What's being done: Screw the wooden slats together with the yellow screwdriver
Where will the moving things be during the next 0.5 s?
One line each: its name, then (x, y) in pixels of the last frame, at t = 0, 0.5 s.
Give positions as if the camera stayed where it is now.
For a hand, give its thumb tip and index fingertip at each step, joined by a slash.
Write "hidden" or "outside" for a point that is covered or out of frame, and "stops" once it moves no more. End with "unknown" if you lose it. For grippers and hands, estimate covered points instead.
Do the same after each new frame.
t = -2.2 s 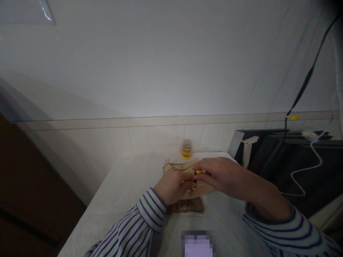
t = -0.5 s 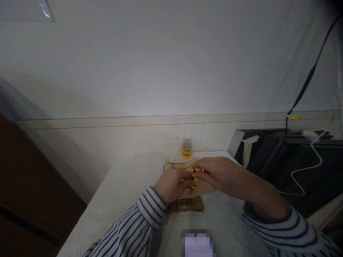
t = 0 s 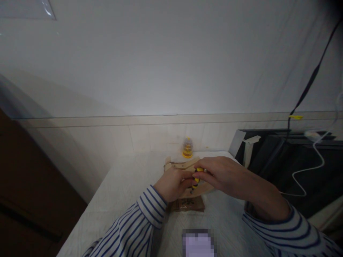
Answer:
right hand: (196, 174)/(201, 176) (197, 177)/(191, 172)

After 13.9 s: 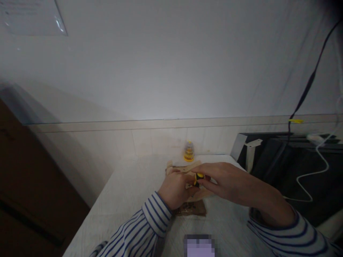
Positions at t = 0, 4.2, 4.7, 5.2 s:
right hand: (199, 181)/(189, 175) (199, 178)/(194, 178) (198, 179)/(199, 181) (198, 178)/(202, 181)

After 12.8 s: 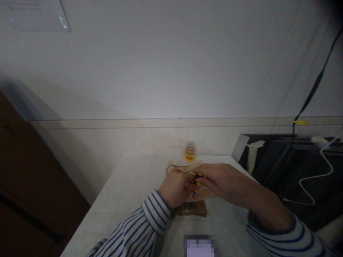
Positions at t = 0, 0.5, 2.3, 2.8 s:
yellow and black screwdriver: (199, 179) (198, 179) (197, 173) (199, 172)

